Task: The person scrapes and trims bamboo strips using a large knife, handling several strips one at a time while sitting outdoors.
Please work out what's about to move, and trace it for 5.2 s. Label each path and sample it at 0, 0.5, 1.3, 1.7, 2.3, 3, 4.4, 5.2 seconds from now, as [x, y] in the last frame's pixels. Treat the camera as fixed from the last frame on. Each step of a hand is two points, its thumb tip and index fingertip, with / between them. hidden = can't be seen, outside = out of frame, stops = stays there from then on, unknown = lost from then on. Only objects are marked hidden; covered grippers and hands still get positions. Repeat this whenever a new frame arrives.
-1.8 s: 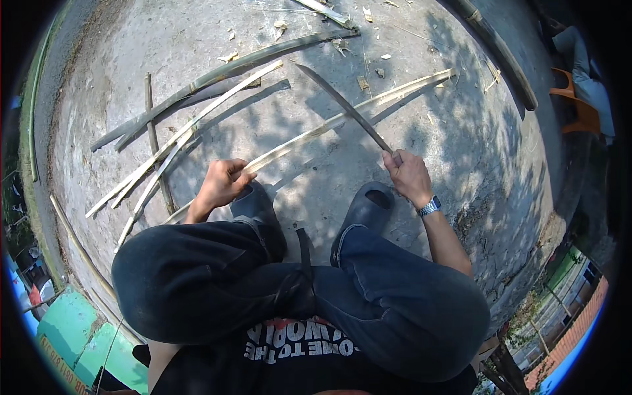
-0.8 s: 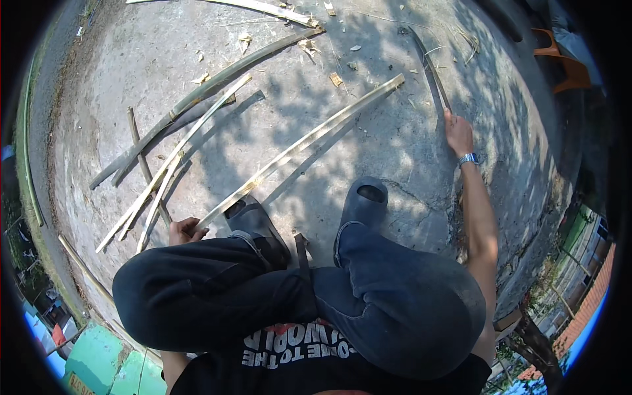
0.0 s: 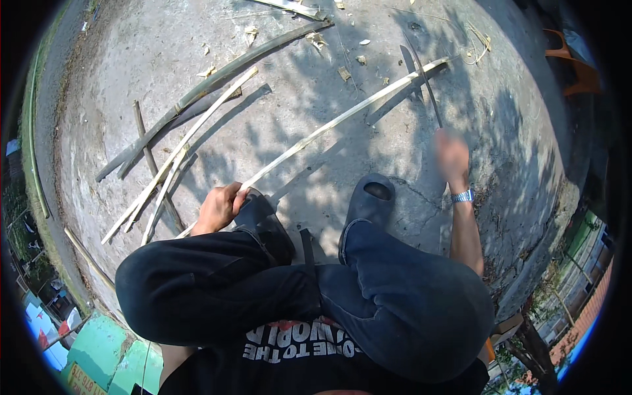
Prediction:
large machete knife: [426, 81] [385, 99] [435, 82] [421, 86] [377, 93] [436, 72] [352, 78] [372, 77]
split bamboo strip with green back: [308, 139] [318, 135] [308, 139] [307, 134] [292, 139] [282, 144] [266, 134] [264, 130]
left hand: [248, 188]/[242, 191] [250, 185]/[241, 186] [211, 213]/[206, 221] [218, 200]/[211, 207] [198, 214]/[191, 218] [194, 220]/[187, 229] [187, 216]/[179, 224] [186, 216]/[180, 226]
right hand: [430, 132]/[435, 145] [416, 140]/[431, 153] [448, 121]/[454, 137] [434, 140]/[435, 157] [415, 132]/[428, 145] [450, 111]/[453, 134] [410, 123]/[429, 132] [417, 122]/[432, 125]

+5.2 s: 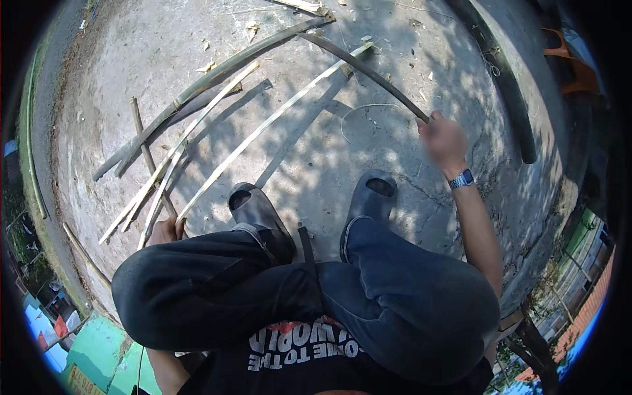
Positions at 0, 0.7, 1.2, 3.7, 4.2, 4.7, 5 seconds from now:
large machete knife: [371, 73] [358, 38] [396, 39] [350, 74] [370, 65] [369, 79] [402, 98]
split bamboo strip with green back: [262, 127] [245, 122] [251, 119] hidden hidden [154, 57] [221, 120]
left hand: [183, 215]/[176, 226] [170, 216]/[164, 224] [172, 222]/[166, 227] unknown
right hand: [416, 118]/[431, 121] [402, 78]/[419, 91] [428, 86]/[441, 107] [385, 115]/[386, 129] [393, 120]/[392, 139] [390, 136]/[390, 155] [408, 149]/[402, 168]

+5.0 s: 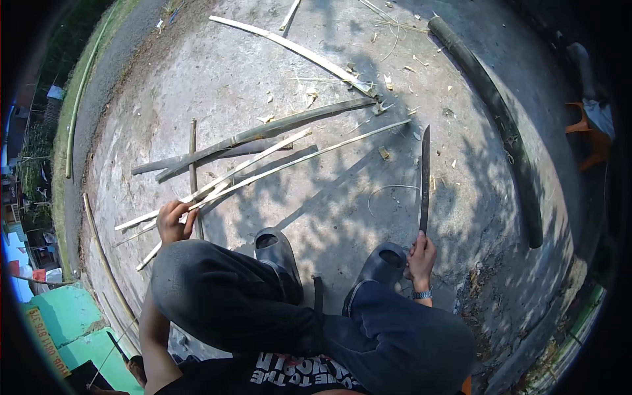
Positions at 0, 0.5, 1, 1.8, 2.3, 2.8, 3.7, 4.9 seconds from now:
large machete knife: [425, 184] [409, 176] [407, 186] [380, 159] [369, 171] [385, 159] [474, 136] [465, 138]
split bamboo strip with green back: [272, 171] [308, 177] [327, 17] [287, 154] [324, 164] [328, 174] [341, 187] [333, 183]
left hand: [194, 208]/[190, 205] [319, 190]/[320, 167] [253, 123]/[249, 98] [231, 164]/[256, 159] [285, 198]/[278, 186] [287, 204]/[275, 212] [237, 236]/[230, 248] [232, 243]/[221, 244]
right hand: [421, 229]/[414, 245] [405, 222]/[398, 237] [400, 234]/[393, 248] [388, 224]/[386, 237] [376, 229]/[379, 238] [404, 200]/[418, 208] [471, 166]/[474, 183] [472, 166]/[476, 180]

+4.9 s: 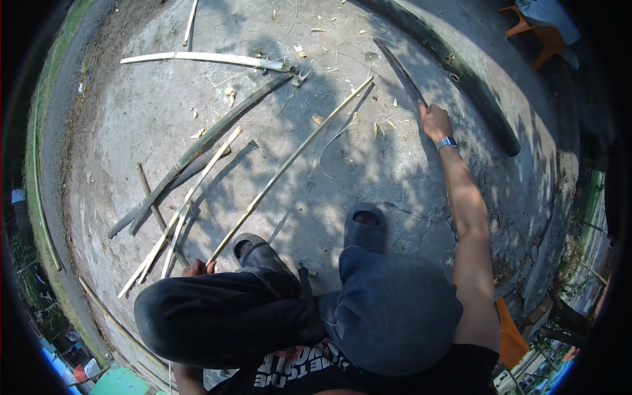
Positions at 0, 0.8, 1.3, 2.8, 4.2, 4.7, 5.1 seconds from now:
large machete knife: [402, 73] [396, 85] [412, 105] [509, 138] [390, 117] [365, 73] [339, 110]
split bamboo strip with green back: [284, 166] [281, 176] [329, 169] [408, 119] [425, 161] stops
pale split bamboo strip: [190, 195] [190, 195] [190, 195] [190, 195] outside [283, 99] [283, 99]
left hand: [213, 262]/[204, 267] [208, 261]/[199, 266] [277, 199]/[269, 171] [409, 114]/[414, 86] unknown
right hand: [418, 97]/[429, 110] [417, 115]/[427, 129] [411, 168]/[401, 186] [453, 199]/[439, 198] [381, 177]/[372, 191] [403, 146]/[416, 145] [369, 171]/[380, 173]

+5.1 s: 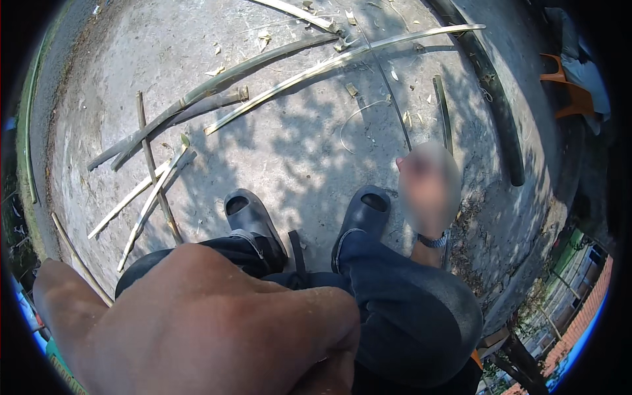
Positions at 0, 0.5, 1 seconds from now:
large machete knife: [387, 87] [378, 89] [304, 113]
pale split bamboo strip: [344, 57] [344, 57] [373, 75]
left hand: [353, 394]/[327, 393] [259, 122]/[249, 91] [246, 135]/[240, 140]
right hand: [401, 156]/[408, 162] [387, 152]/[393, 166] [342, 166]/[356, 171]

